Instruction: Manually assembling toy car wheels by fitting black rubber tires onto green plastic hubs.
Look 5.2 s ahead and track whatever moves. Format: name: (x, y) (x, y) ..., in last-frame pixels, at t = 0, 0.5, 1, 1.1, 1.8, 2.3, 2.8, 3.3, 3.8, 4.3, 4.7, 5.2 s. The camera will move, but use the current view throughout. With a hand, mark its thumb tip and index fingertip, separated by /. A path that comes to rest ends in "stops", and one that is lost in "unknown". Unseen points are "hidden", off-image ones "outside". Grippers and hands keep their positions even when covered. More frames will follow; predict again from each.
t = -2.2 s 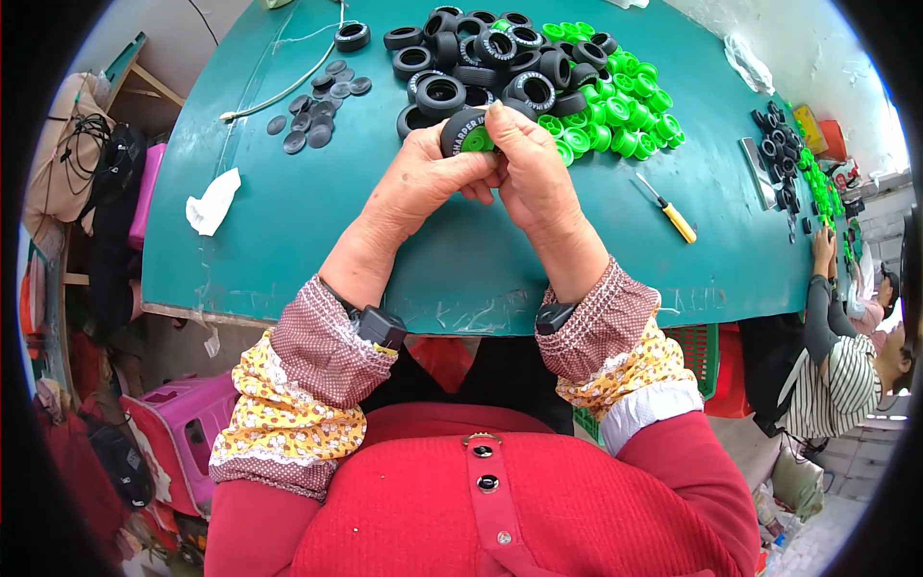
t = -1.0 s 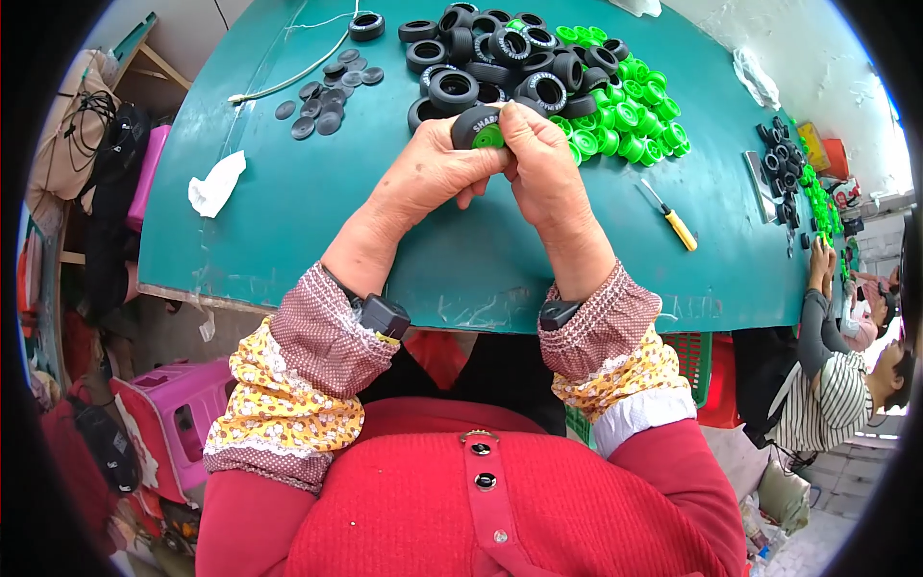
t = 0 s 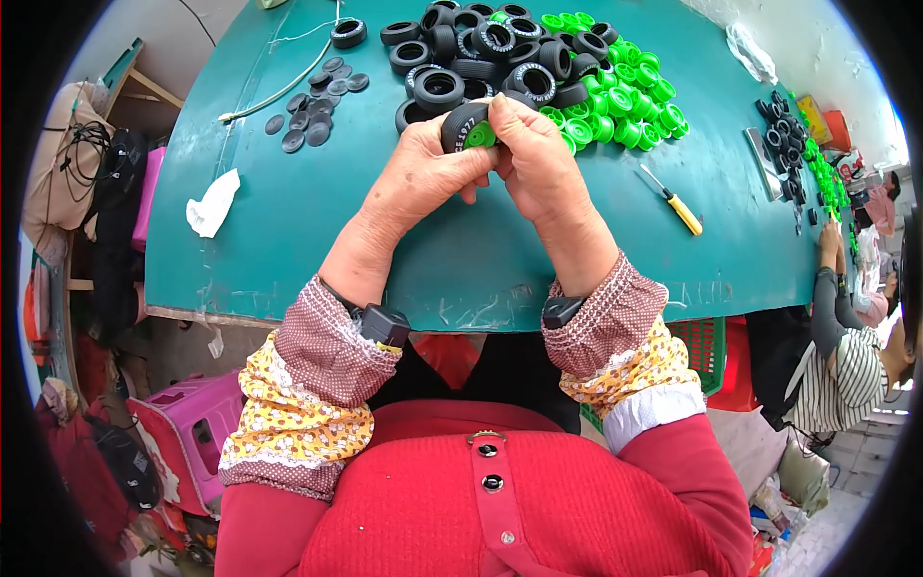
toy wheel (black tire on green hub): (472, 130) (455, 118) (467, 129) (468, 130) (454, 121) (467, 130) (460, 131) (474, 134) (437, 116) (508, 140) (540, 191) (559, 156)
left hand: (499, 152)/(505, 125) (476, 122)/(479, 110) (495, 145)/(497, 149) (496, 150)/(500, 128) (481, 132)/(483, 134) (498, 147)/(498, 141) (490, 152)/(496, 124) (500, 152)/(496, 151) (396, 82)/(460, 116) (499, 142)/(502, 123) (533, 190)/(540, 172) (557, 164)/(561, 125)
right hand: (496, 94)/(465, 117) (481, 100)/(455, 101) (489, 101)/(462, 116) (491, 100)/(464, 116) (485, 96)/(453, 103) (494, 97)/(463, 114) (486, 97)/(458, 114) (487, 97)/(461, 115) (458, 127)/(452, 100) (527, 141)/(518, 130) (553, 201)/(550, 186) (593, 166)/(595, 154)

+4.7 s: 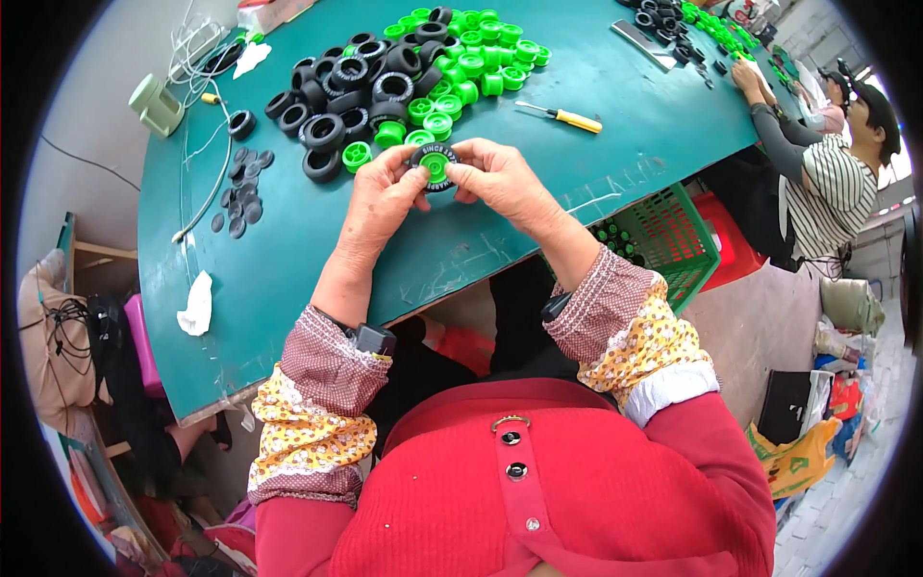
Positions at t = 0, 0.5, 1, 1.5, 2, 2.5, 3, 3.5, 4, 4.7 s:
toy wheel (black tire on green hub): (434, 167) (433, 132) (369, 127) (299, 151) (300, 154) (311, 168) (299, 161) (311, 162) (309, 170) (317, 158)
yellow-handled screwdriver: (562, 117) (562, 117) (480, 120) (350, 142) (322, 146) (330, 162) (315, 160) (319, 154) hidden hidden
left hand: (427, 169)/(429, 153) (433, 138)/(423, 108) (327, 115)/(379, 103) (314, 148)/(305, 126) (317, 153)/(309, 130) (315, 172)/(309, 142) (306, 168)/(297, 140) (321, 156)/(309, 136) (333, 167)/(327, 154) (335, 156)/(320, 135)
right hand: (445, 168)/(442, 159) (463, 124)/(464, 115) (516, 103)/(521, 101) (328, 121)/(312, 117) (330, 147)/(317, 140) (339, 165)/(329, 163) (335, 167)/(339, 169) (329, 158)/(341, 168) (327, 161)/(344, 166) (334, 147)/(350, 154)

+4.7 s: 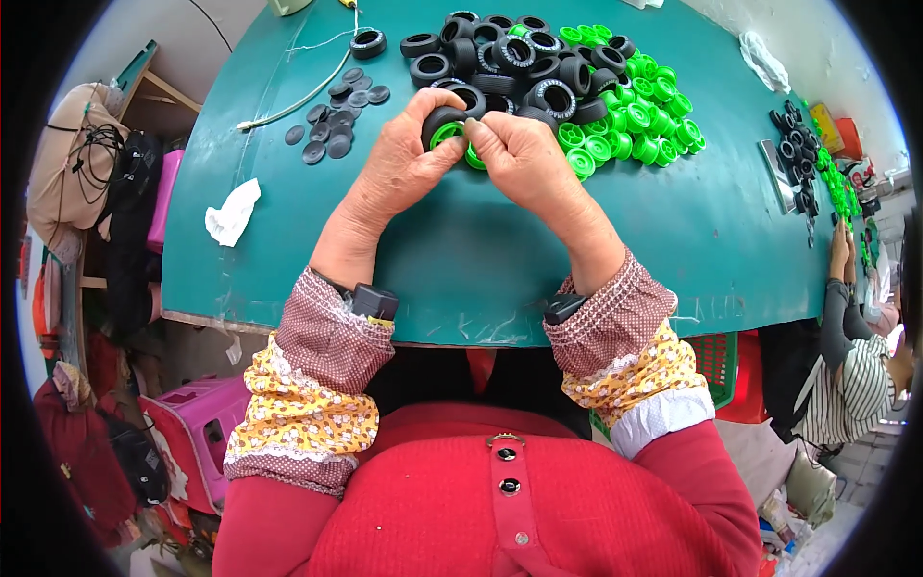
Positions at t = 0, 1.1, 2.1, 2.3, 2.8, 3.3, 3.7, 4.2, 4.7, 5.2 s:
toy wheel (black tire on green hub): (444, 130) (441, 130) (432, 136) (438, 117) (445, 124) (449, 131) (424, 157) (359, 214) (414, 164) (498, 120)
yellow-handled screwdriver: hidden hidden hidden hidden hidden (481, 136) (518, 201) (650, 183) (671, 228) (671, 228)
left hand: (465, 138)/(459, 106) (455, 138)/(453, 114) (456, 146)/(453, 116) (462, 130)/(454, 97) (462, 132)/(451, 93) (472, 143)/(466, 109) (448, 171)/(438, 142) (330, 198)/(373, 193) (393, 164)/(407, 153) (492, 117)/(499, 102)
right hand: (470, 130)/(480, 144) (458, 135)/(473, 149) (454, 137)/(469, 151) (463, 123)/(470, 139) (459, 130)/(471, 145) (486, 145)/(499, 157) (524, 217)/(525, 237) (653, 194)/(661, 187) (641, 184)/(645, 171) (512, 89)/(500, 89)

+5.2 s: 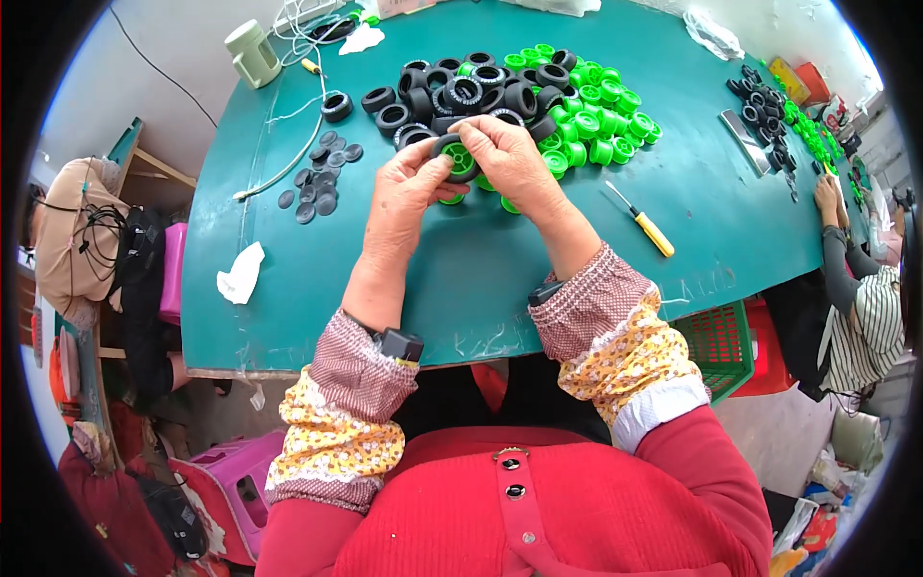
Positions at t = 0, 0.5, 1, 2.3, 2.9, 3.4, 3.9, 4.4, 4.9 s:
toy wheel (black tire on green hub): (456, 157) (454, 158) (447, 171) (454, 158) (447, 166) (444, 180) (415, 156) (438, 154) (441, 168)
left hand: (449, 156)/(455, 140) (471, 166)/(474, 167) (471, 165)/(466, 168) (440, 154)/(455, 152) (451, 164)/(462, 156) (447, 162)/(457, 151) (414, 146)/(426, 144) (449, 161)/(441, 136) (471, 173)/(454, 136)
right hand: (461, 127)/(453, 128) (462, 133)/(447, 131) (452, 152)/(434, 148) (434, 193)/(445, 135) (435, 207)/(437, 116) (431, 212)/(426, 157) (432, 175)/(441, 134) (451, 148)/(440, 141) (458, 137)/(437, 156)

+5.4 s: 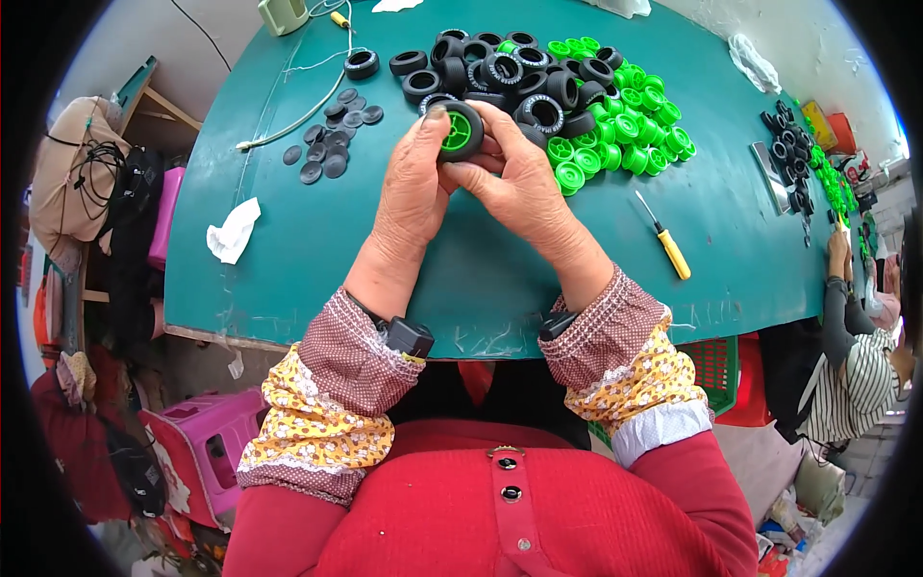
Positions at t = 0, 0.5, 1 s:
toy wheel (black tire on green hub): (454, 130) (452, 134) (474, 148)
left hand: (446, 113)/(470, 110) (475, 141)/(466, 129) (508, 167)/(503, 157)
right hand: (452, 169)/(462, 110) (478, 133)/(462, 122) (493, 121)/(466, 135)

